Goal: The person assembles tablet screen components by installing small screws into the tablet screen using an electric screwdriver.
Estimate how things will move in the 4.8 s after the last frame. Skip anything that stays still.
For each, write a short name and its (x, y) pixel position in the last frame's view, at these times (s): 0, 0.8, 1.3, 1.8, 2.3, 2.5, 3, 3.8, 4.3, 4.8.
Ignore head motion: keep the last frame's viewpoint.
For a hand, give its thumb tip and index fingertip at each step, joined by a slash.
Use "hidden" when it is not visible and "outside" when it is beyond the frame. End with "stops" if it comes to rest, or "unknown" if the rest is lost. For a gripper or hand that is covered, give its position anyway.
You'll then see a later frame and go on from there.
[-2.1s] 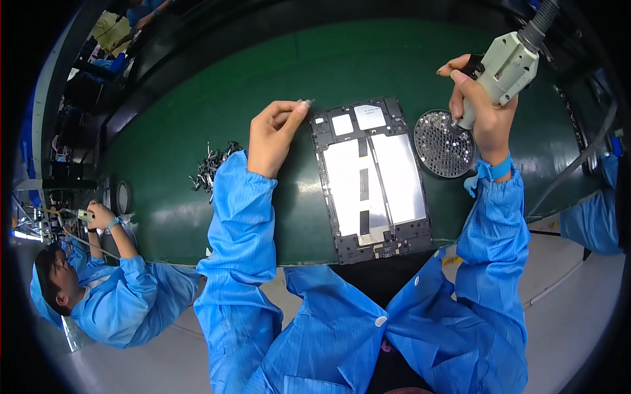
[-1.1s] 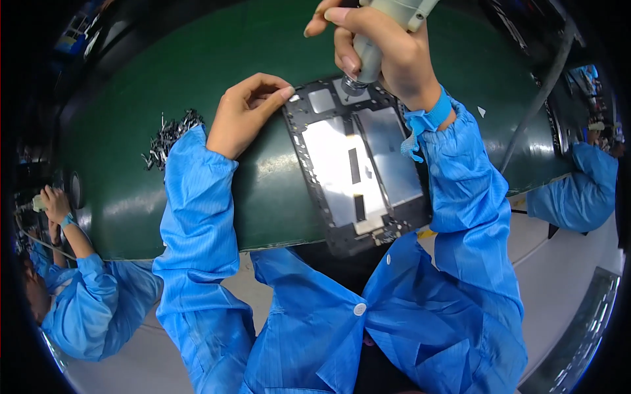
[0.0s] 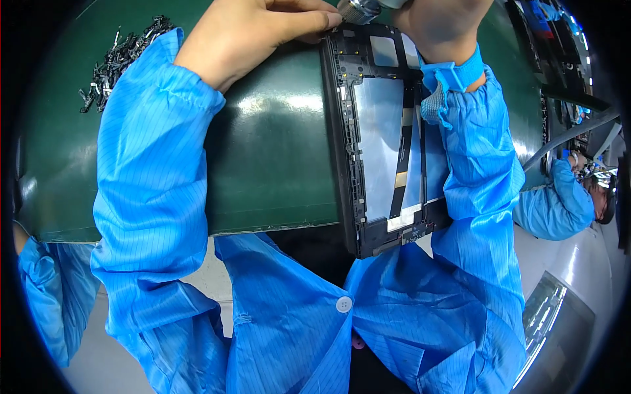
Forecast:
pale electric screwdriver: (370, 5) (349, 16) outside outside (550, 86) (564, 101) (537, 65) (522, 72) stops
tablet screen assembly on black tray: (386, 141) (380, 142) (378, 145) (373, 148) outside outside outside outside stops
left hand: (331, 20)/(334, 14) (299, 16)/(303, 12) (311, 20)/(310, 19) (373, 254)/(371, 190) (280, 72)/(276, 25) outside outside (321, 11)/(308, 9) stops

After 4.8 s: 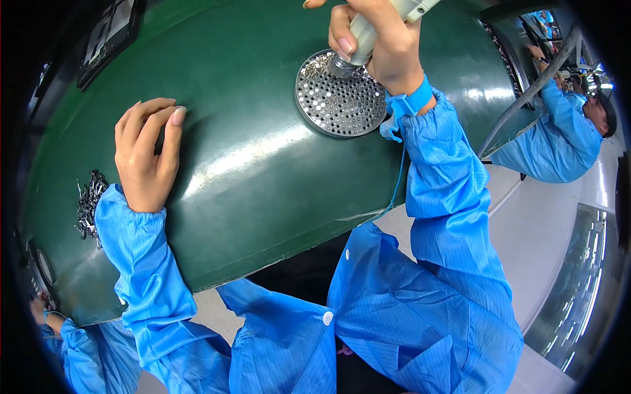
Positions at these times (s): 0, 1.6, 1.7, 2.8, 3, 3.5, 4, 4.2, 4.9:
pale electric screwdriver: (383, 22) (443, 8) (444, 1) outside outside outside outside (176, 39) (152, 119)
tablet screen assembly on black tray: hidden outside outside (253, 167) (253, 167) (253, 167) (254, 171) (276, 185) (275, 188)
small metal bracket: hidden hidden hidden (90, 220) (89, 220) (160, 89) (183, 90) (207, 102) hidden
left hand: (173, 113)/(171, 107) outside outside (87, 229)/(81, 227) (84, 228)/(81, 225) (146, 106)/(152, 96) (172, 102)/(175, 93) (189, 114)/(193, 105) (185, 120)/(193, 110)
right hand: outside outside outside outside outside outside outside (124, 17)/(112, 52) (88, 71)/(109, 94)

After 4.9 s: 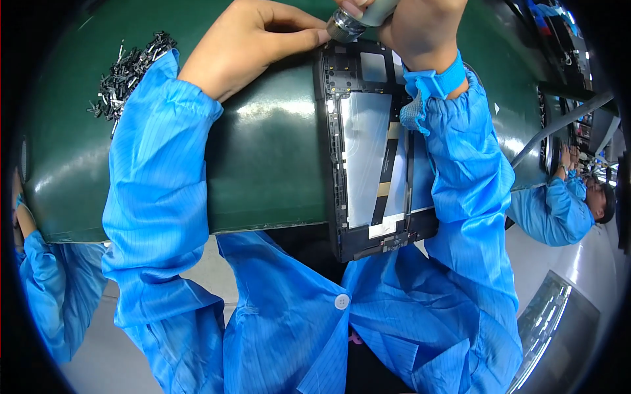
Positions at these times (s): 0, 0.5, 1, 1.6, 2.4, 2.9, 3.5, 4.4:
pale electric screwdriver: (367, 12) (359, 19) (352, 22) (337, 21) (571, 46) (555, 51) (554, 65) (562, 98)
tablet screen assembly on black tray: (380, 150) (378, 152) (377, 152) (376, 154) (375, 143) (375, 143) (373, 140) (372, 139)
small metal bracket: hidden hidden hidden hidden (281, 20) (304, 6) (319, 31) (302, 35)
left hand: (308, 39)/(312, 35) (313, 38)/(318, 33) (304, 39)/(305, 32) (289, 35)/(298, 31) (267, 10)/outside (291, 7)/outside (301, 36)/(304, 34) (288, 39)/(293, 35)
right hand: outside outside outside outside (541, 6)/outside (527, 22)/outside (533, 31)/(514, 12) (551, 71)/(545, 55)

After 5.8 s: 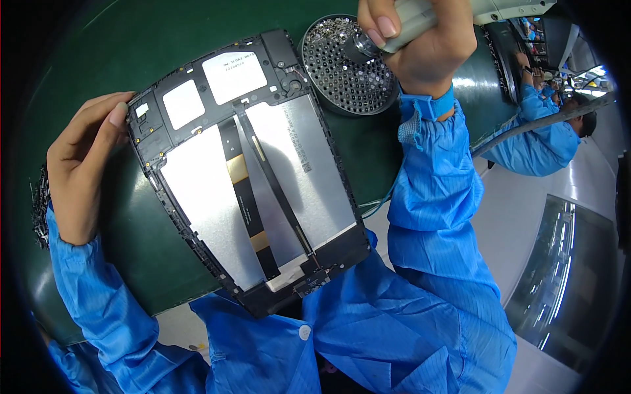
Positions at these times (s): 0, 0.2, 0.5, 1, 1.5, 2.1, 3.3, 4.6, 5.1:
pale electric screwdriver: (444, 14) (444, 14) (451, 14) outside hidden (97, 79) (78, 81) outside outside
tablet screen assembly on black tray: (251, 177) (252, 177) (256, 174) (240, 186) (244, 212) (231, 229) (295, 231) hidden hidden
small metal bracket: (136, 96) (138, 95) (139, 92) (145, 87) hidden hidden hidden hidden hidden
left hand: (117, 116)/(127, 101) (117, 115)/(127, 100) (118, 114)/(130, 99) (121, 111)/(134, 98) (146, 96)/(158, 81) (137, 91)/(151, 83) (148, 97)/(161, 85) outside/(110, 384) outside/(111, 389)

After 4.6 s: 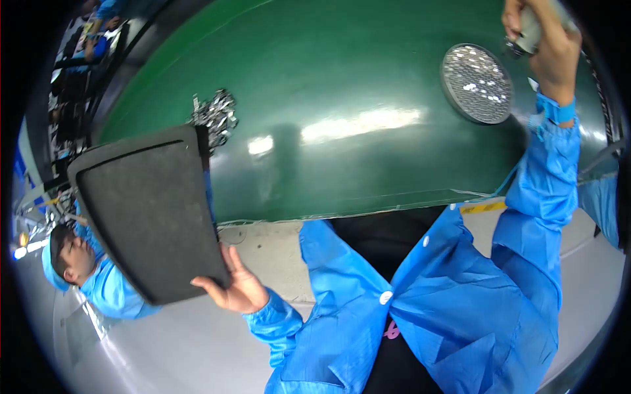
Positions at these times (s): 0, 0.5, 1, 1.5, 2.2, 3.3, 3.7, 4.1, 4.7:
pale electric screwdriver: (534, 28) (538, 31) (537, 30) hidden hidden (561, 39) hidden (553, 48) (518, 53)
tablet screen assembly on black tray: (148, 215) (163, 212) (143, 213) (285, 136) outside outside stops
small metal bracket: hidden hidden hidden hidden hidden (187, 142) (204, 98) (243, 31) (357, 68)
left hand: (194, 288)/(191, 254) (198, 285)/(191, 255) (180, 257)/(161, 245) (280, 208)/(264, 185) (287, 4)/outside (179, 145)/(175, 141) (168, 146)/(167, 142) (241, 50)/(238, 39) (345, 72)/(348, 62)
right hand: outside (533, 11)/outside (526, 2)/outside outside (537, 5)/(528, 1) (536, 16)/(517, 1) (538, 15)/(512, 2) (513, 16)/(483, 20) (493, 13)/(463, 23)

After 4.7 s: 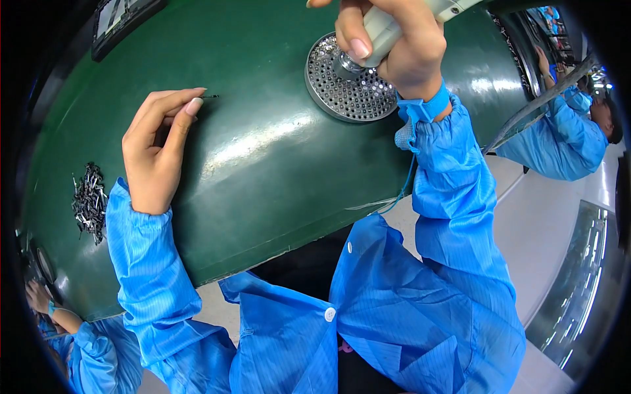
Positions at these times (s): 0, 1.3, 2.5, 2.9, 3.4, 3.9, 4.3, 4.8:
pale electric screwdriver: (406, 20) (463, 10) (466, 3) outside outside outside outside outside
tablet screen assembly on black tray: hidden hidden outside outside outside outside (201, 165) (248, 144)
left hand: (195, 107)/(198, 92) (193, 99)/(204, 88) (90, 198)/(88, 184) outside outside unknown
right hand: outside/(324, 1) outside outside (350, 0)/outside outside outside outside outside

